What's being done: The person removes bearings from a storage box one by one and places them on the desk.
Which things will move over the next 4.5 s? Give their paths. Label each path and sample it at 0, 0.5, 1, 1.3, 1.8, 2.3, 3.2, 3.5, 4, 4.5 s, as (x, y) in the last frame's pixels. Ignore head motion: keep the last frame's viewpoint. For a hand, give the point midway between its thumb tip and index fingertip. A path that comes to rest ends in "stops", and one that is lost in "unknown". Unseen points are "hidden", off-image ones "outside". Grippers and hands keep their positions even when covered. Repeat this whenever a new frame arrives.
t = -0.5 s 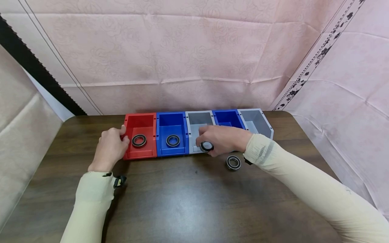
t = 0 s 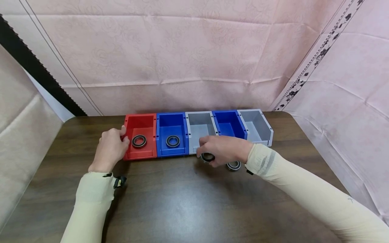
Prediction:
black and silver ball bearing: (208, 157) (206, 165) (206, 169) stops
right hand: (203, 163) (201, 171) (201, 174) (201, 174) (200, 176) (200, 176) (218, 142) (232, 131) (248, 121) (263, 123)

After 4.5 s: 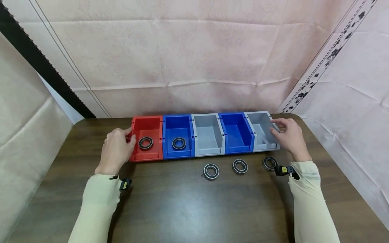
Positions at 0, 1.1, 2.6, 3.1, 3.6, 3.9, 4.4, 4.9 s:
left hand: (132, 132) (139, 130) (148, 140) (150, 144) stops

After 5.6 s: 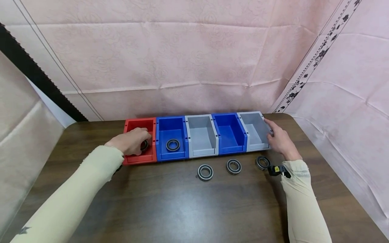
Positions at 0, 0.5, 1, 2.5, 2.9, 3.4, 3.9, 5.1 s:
black and silver ball bearing: (142, 145) (142, 142) (142, 140) (139, 153) (140, 161) (140, 172) (139, 181) (139, 181)
left hand: (146, 150) (146, 146) (146, 146) (141, 160) (141, 169) (141, 181) (141, 189) (145, 186)

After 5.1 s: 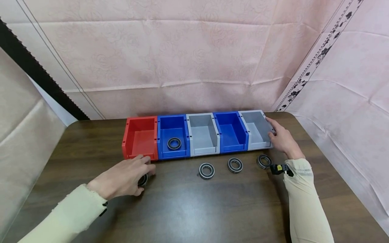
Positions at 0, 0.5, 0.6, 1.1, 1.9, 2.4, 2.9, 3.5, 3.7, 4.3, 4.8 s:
left hand: (146, 184) (153, 171) (154, 168) (157, 155) (169, 144) (172, 143) (176, 146) stops

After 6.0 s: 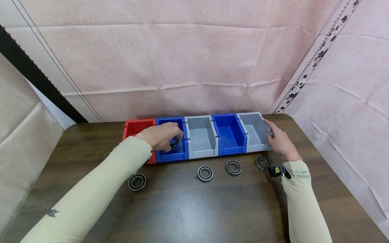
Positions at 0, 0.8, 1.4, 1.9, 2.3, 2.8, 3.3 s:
black and silver ball bearing: (173, 141) (175, 148) (178, 164) (176, 176) (175, 180) stops
left hand: (175, 146) (177, 154) (181, 170) (178, 181) (177, 185) (177, 183) (177, 182)

